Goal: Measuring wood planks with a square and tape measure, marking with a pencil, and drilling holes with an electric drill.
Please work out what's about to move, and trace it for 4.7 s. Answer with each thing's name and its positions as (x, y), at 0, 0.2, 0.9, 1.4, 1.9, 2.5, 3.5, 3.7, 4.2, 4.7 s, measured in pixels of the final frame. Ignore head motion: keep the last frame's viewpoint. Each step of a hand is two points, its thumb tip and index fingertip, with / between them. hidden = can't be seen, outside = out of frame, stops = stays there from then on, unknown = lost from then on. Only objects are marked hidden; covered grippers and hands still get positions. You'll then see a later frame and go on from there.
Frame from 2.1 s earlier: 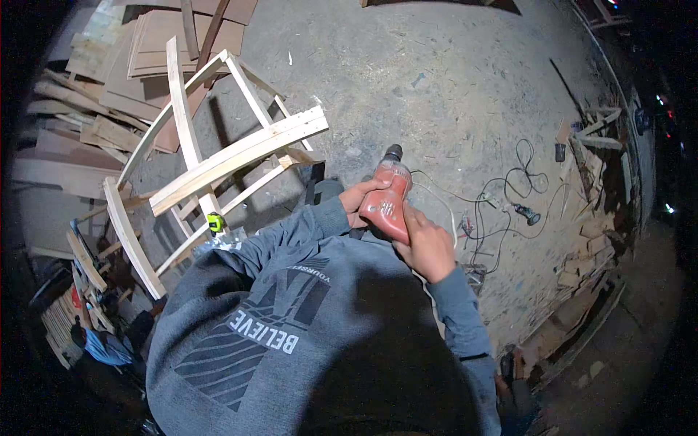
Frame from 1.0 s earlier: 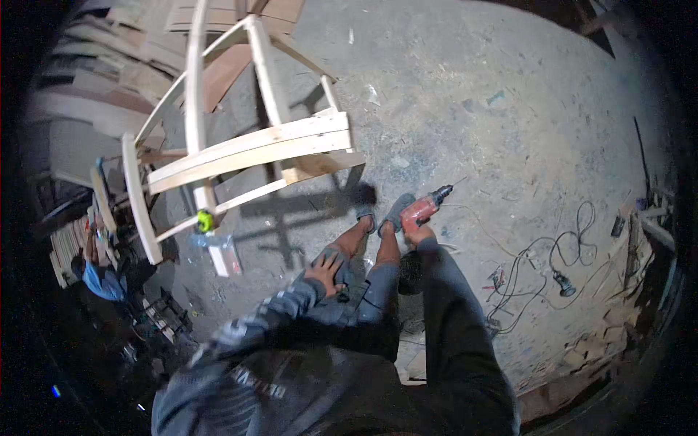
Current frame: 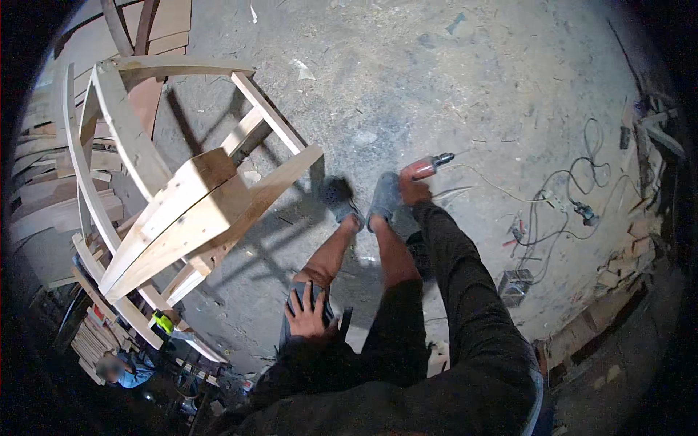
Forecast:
bundle of curved wood planks with dark marks: (174, 221) (174, 221) (152, 240) (165, 238) (162, 240) (146, 213) (221, 398) (222, 396) (186, 384) (159, 372)
left hand: (334, 317)/(320, 292) (332, 313)/(318, 291) (156, 244)/(175, 226) (167, 237)/(205, 267) (165, 249)/(205, 247) (216, 334)/(217, 310) (311, 378)/(313, 369) (303, 372)/(306, 366) (287, 380)/(289, 374) (229, 369)/(235, 365)
right hand: (398, 184)/(404, 186) (395, 189)/(397, 182) (150, 232)/(164, 198) (165, 245)/(158, 194) (150, 232)/(140, 207) (182, 207)/(148, 178) (232, 416)/(217, 396) (231, 413)/(218, 391) (193, 396)/(186, 379) (171, 383)/(166, 372)

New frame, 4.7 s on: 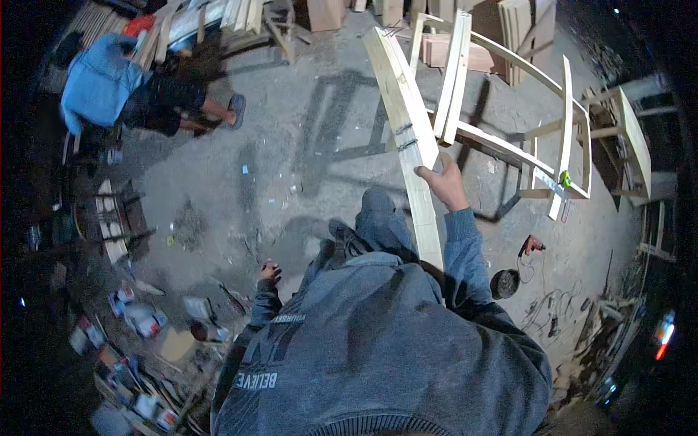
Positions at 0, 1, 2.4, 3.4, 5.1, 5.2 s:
bundle of curved wood planks with dark marks: (410, 140) (423, 65) stops
bundle of curved wood planks: (454, 76) (456, 51) (516, 215) (579, 179) (567, 157) (567, 157)
neon green tape measure: (565, 179) (565, 179) (565, 179) hidden (568, 187) (580, 195)
left hand: (267, 257)/(269, 260) (252, 155)/(252, 159) (522, 215)/(508, 213) (574, 155)/(567, 159) (571, 180)/(569, 178) (582, 187)/(581, 187)
right hand: (418, 170)/(430, 156) (434, 82)/(458, 77) (472, 279)/(498, 285) (594, 214)/(591, 208) unknown

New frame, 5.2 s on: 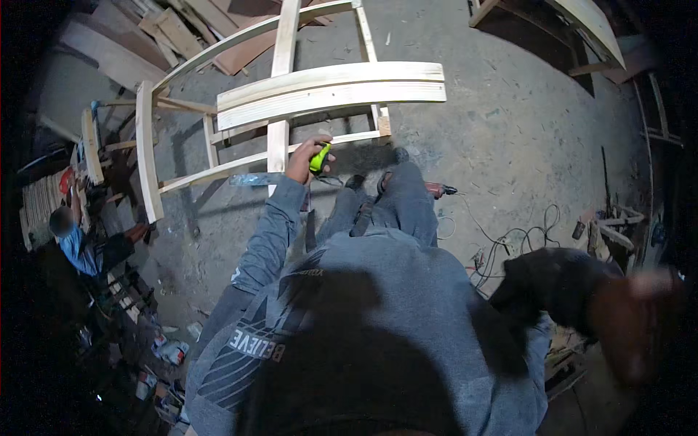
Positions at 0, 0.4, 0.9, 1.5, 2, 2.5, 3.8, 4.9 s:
neon green tape measure: (320, 157) (404, 123) (410, 112) (381, 99) (364, 104) stops
black pencil: hidden (423, 114) (437, 91) (456, 94) (445, 97) (467, 96) (452, 95) (439, 95)
left hand: (316, 145)/(329, 138) (414, 119)/(407, 107) (411, 107)/(407, 111) (393, 105)/(381, 108) (371, 108)/(361, 109) stops
right hand: (640, 236)/(648, 218) (414, 125)/(413, 132) (430, 101)/(428, 100) (440, 102)/(438, 107) (439, 104)/(442, 107) (454, 92)/(450, 101) (438, 100)/(439, 100) (426, 101)/(427, 101)

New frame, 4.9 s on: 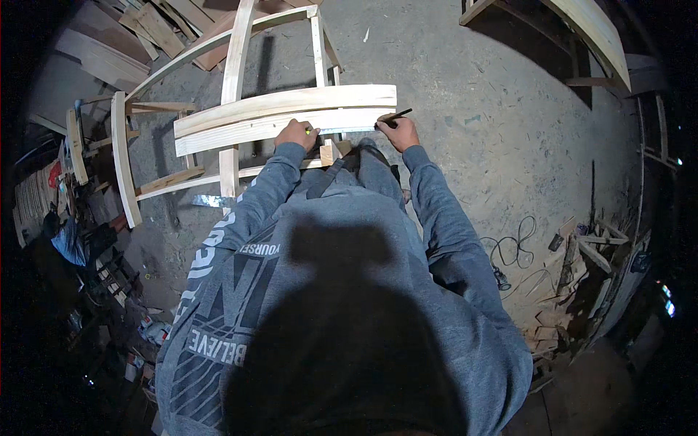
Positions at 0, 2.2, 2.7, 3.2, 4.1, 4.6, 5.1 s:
neon green tape measure: (306, 132) (307, 90) stops
black pencil: (395, 117) (428, 124) (413, 83) (415, 89) (410, 87) (411, 87) (385, 84)
left hand: (318, 131)/(308, 130) (317, 91)/(309, 91) (317, 98)/(309, 97) stops
right hand: (379, 125)/(382, 122) (411, 123)/(412, 118) (394, 89)/(394, 87) (396, 90)/(396, 88) (394, 91)/(394, 89) (394, 90)/(396, 90) (369, 89)/(370, 86)

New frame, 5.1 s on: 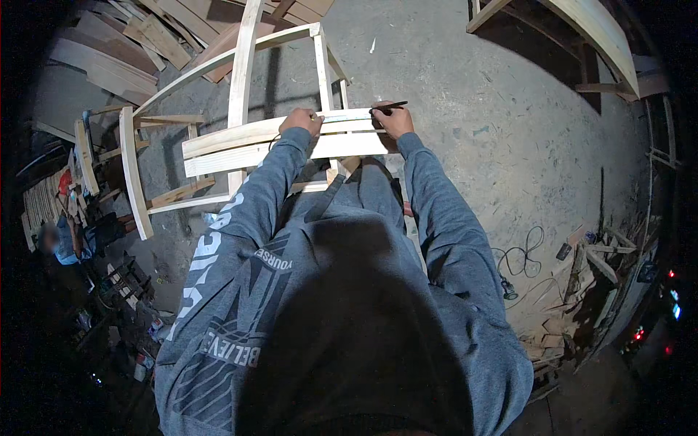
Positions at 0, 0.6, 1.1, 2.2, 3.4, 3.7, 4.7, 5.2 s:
neon green tape measure: (312, 118) (312, 118) (312, 118) (283, 144) stops
black pencil: (389, 106) (392, 105) (392, 104) (414, 128) (423, 156) (439, 169) (409, 152) (408, 153)
metal try square with red label: (210, 221) (210, 221) (210, 221) (210, 221) (404, 125) (426, 145) (395, 126) (392, 128)
left hand: (323, 118)/(315, 121) (322, 120)/(314, 120) (324, 119)/(314, 118) (230, 174)/(206, 180) (336, 145)/(335, 106) (318, 158)/(336, 111) (318, 162)/(336, 115) (354, 144)/(345, 110)
right hand: (373, 111)/(375, 107) (376, 112)/(379, 109) (376, 111)/(377, 107) (400, 130)/(397, 124) (405, 159)/(409, 154) (429, 169)/(430, 164) (403, 151)/(404, 147) (404, 152)/(403, 148)

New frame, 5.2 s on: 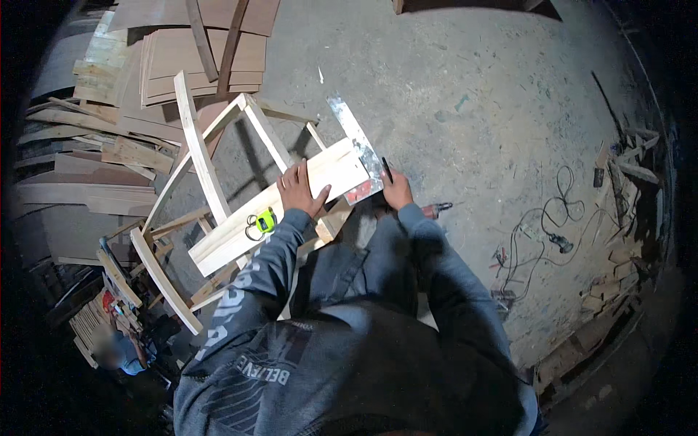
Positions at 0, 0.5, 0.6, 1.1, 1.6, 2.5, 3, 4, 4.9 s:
black pencil: (387, 170) (385, 172) (384, 171) (383, 170) (386, 167) (388, 187) (379, 186) (373, 188) (372, 189)
metal try square with red label: (361, 153) (357, 150) (356, 149) (356, 149) (359, 148) (346, 158) (346, 151) (340, 152) (338, 152)
left hand: (329, 188)/(305, 161) (328, 187)/(300, 163) (328, 187)/(300, 163) (326, 187)/(300, 161) (328, 185)/(301, 160) (342, 169)/(330, 146) stops
right hand: (382, 172)/(381, 167) (381, 172)/(380, 170) (379, 173)/(380, 170) (379, 172)/(380, 166) (380, 171)/(380, 165) (370, 192)/(369, 190) (362, 186)/(363, 193) (360, 188)/(357, 197) (358, 189)/(355, 195)

